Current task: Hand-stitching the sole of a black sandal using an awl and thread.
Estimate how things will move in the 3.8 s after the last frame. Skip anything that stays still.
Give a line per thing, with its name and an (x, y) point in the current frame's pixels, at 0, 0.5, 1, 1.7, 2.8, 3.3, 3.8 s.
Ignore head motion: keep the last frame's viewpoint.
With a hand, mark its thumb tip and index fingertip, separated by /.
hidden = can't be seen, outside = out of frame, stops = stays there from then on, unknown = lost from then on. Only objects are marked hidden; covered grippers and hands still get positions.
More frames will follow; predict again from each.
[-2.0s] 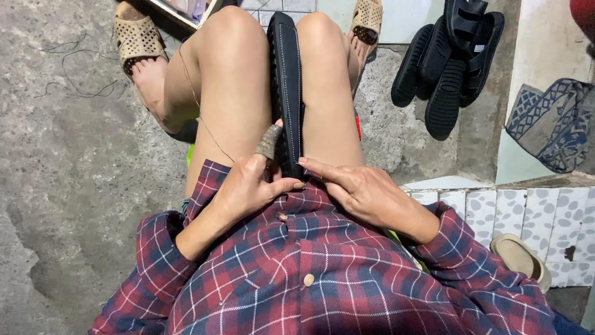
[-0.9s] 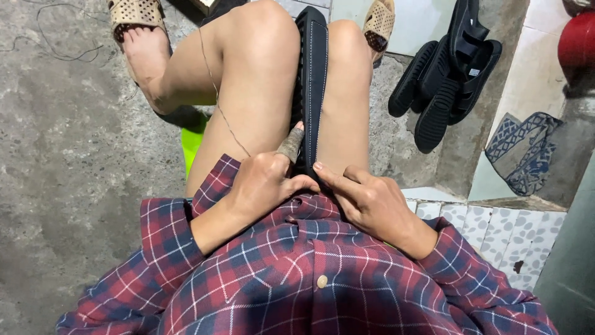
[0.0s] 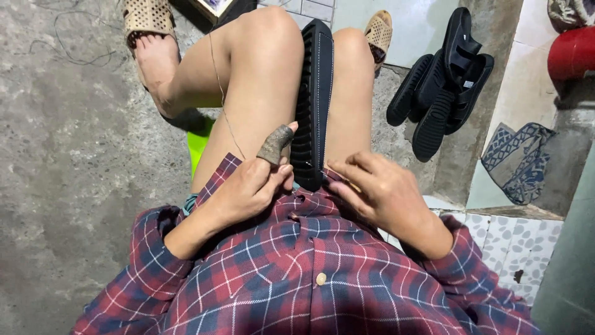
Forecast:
wooden-handled awl: (330, 177) hidden hidden (319, 170) (348, 184) hidden hidden
dark stitching thread: (226, 116) (226, 113) (243, 121) (234, 124) (247, 135) (256, 137) (271, 140)
left hand: (301, 163)/(291, 178) (304, 178)/(295, 190) (309, 184)/(320, 179) (303, 182)/(301, 166) outside unknown
right hand: (333, 184)/(332, 169) (311, 165)/(308, 165) (322, 176)/(318, 171) (346, 197)/(325, 174) (344, 189)/(339, 185) unknown

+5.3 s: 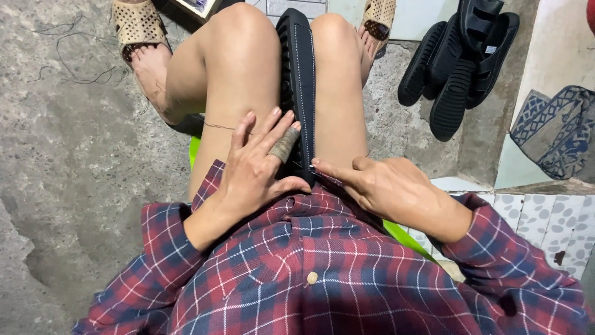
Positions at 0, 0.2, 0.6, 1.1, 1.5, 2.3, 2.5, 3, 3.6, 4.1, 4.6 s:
wooden-handled awl: (322, 171) (317, 171) (310, 170) (300, 169) (299, 171) (307, 174) (359, 187) (347, 186) (344, 204) (336, 194) (329, 184)
dark stitching thread: (218, 127) (218, 127) (218, 127) (218, 127) (210, 168) (289, 177) (326, 173) (334, 173) (347, 172) (331, 173) (336, 137)
left hand: (314, 190)/(293, 129) (316, 186)/(292, 126) (314, 184)/(289, 127) (297, 189)/(292, 143) (279, 211)/(287, 206) (291, 175)/(287, 164) (293, 171)/(294, 156) (311, 185)/(307, 170) (292, 182)/(268, 172) (292, 186)/(258, 184) (301, 189)/(272, 181)
right hand: (344, 186)/(314, 162) (339, 187)/(314, 163) (336, 178)/(311, 160) (321, 185)/(308, 176) (324, 189)/(308, 177) (347, 193)/(319, 177) (383, 201)/(355, 181) (354, 197)/(344, 189) (354, 209)/(340, 203) (456, 230)/(472, 188) (316, 197)/(315, 189)

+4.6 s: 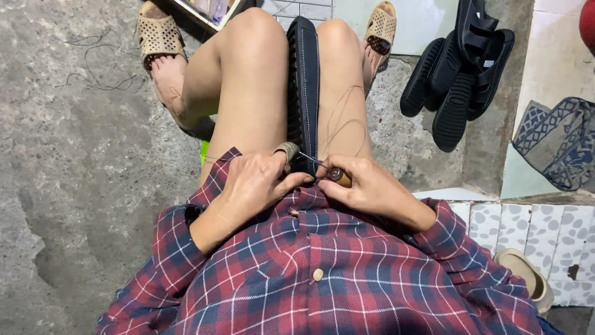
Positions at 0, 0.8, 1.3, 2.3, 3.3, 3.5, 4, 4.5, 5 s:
wooden-handled awl: (333, 172) (328, 157) (329, 149) (344, 153) (327, 158) (325, 158) (326, 159) (321, 157) (316, 158)
left hand: (306, 177)/(278, 171) (314, 168)/(283, 163) (289, 164)/(272, 166) (264, 93)/(268, 98) (287, 135)/(283, 94) (308, 178)/(301, 114) (314, 179)/(304, 110) (321, 171)/(304, 105) (315, 176)/(302, 109)
right hand: (321, 184)/(320, 177) (315, 155)/(309, 149) (312, 143)/(307, 138) (320, 160)/(319, 156) (346, 176)/(323, 151) (346, 173)/(320, 150) (347, 170)/(321, 153) (340, 165)/(318, 150) (324, 168)/(312, 153)

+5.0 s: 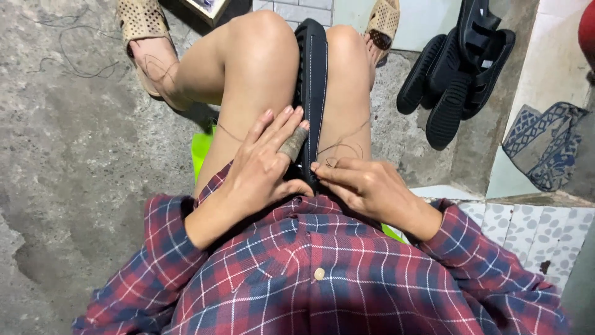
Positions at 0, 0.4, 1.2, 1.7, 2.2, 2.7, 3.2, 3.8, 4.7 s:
wooden-handled awl: (318, 173) (320, 178) (318, 173) (375, 185) (409, 157) (366, 188) (469, 152) (344, 192) (379, 190)
dark stitching thread: (341, 149) (342, 152) (341, 150) (341, 149) (346, 154) (348, 155) (339, 169) (340, 168) (332, 179)
left hand: (317, 192)/(306, 123) (289, 204)/(288, 202) (300, 177)/(297, 162) (307, 177)/(308, 160) (327, 185)/(306, 185) (321, 187)/(291, 193) (314, 188)/(304, 182) (314, 203)/(292, 205) (286, 167)/(301, 172)
right hand: (327, 184)/(314, 168) (331, 188)/(321, 180) (338, 186)/(317, 173) (367, 194)/(350, 155) (389, 158)/(390, 135) (355, 195)/(357, 187) (441, 147)/(460, 129) (344, 200)/(338, 190) (361, 187)/(359, 174)

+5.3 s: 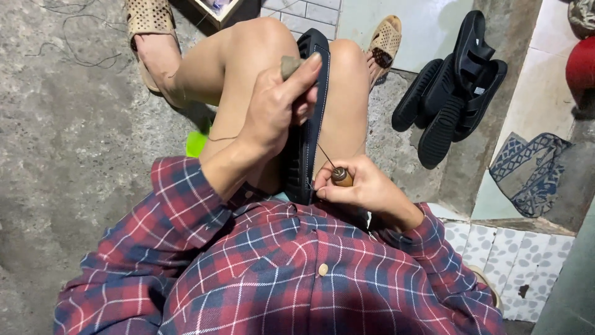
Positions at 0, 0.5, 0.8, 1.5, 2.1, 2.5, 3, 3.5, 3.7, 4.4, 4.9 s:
black sandal with white stitching: (307, 121) (307, 121) (307, 121) (309, 114) (310, 107) (307, 114) (308, 121) (305, 124) (306, 127) (313, 119) (313, 119)
wooden-handled awl: (338, 173) (335, 165) (337, 181) (324, 178) (315, 180) (309, 181) (301, 183) (287, 184) (294, 182) (300, 179) (303, 178)
dark stitching thread: (305, 158) (300, 140) (342, 163) (347, 160) (347, 160) (347, 160) (346, 176) (345, 189) (341, 181) (352, 182) (353, 176)
left hand: (317, 59)/(310, 97) (311, 20)/(303, 60) (210, 69)/(187, 89) (308, 201)/(273, 163) (314, 198)/(288, 137) (310, 201)/(298, 124) (265, 199)/(256, 206) (257, 214)/(243, 214) (262, 214)/(251, 210) (280, 181)/(278, 180) (292, 188)/(283, 179)
right hand: (317, 193)/(317, 190) (313, 177)/(315, 177) (344, 192)/(328, 166) (339, 193)/(314, 168) (331, 186)/(311, 167) (317, 190)/(304, 169) (311, 202)/(298, 186) (300, 207)/(288, 189) (306, 206)/(294, 188) (317, 203)/(300, 184) (328, 202)/(308, 182)

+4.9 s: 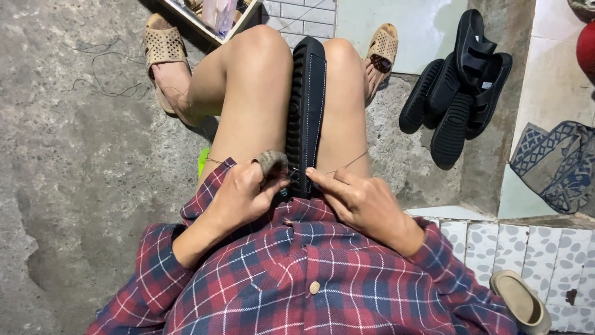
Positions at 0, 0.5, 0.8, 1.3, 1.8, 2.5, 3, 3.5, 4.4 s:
wooden-handled awl: (301, 171) (335, 193) (348, 197) (344, 191) (345, 186) (341, 187) (338, 189) (333, 192) (329, 189)
dark stitching thread: (348, 164) (338, 167) (336, 168) (342, 168) (353, 165) (323, 171) (320, 180) (340, 175) (339, 171)
left hand: (291, 181)/(282, 172) (274, 173)/(262, 181) (275, 159)/(270, 154) (312, 172)/(303, 177) (311, 179)/(305, 172) (307, 180)/(292, 184) (301, 181)/(291, 187) (300, 192)/(302, 189) (299, 196)/(302, 188)
right hand: (327, 193)/(306, 174) (359, 210)/(332, 190) (354, 203)/(337, 194) (342, 203)/(335, 188) (320, 187)/(318, 176) (317, 192)/(318, 172) (323, 190)/(326, 185) (335, 203)/(326, 185) (336, 199)/(324, 186)

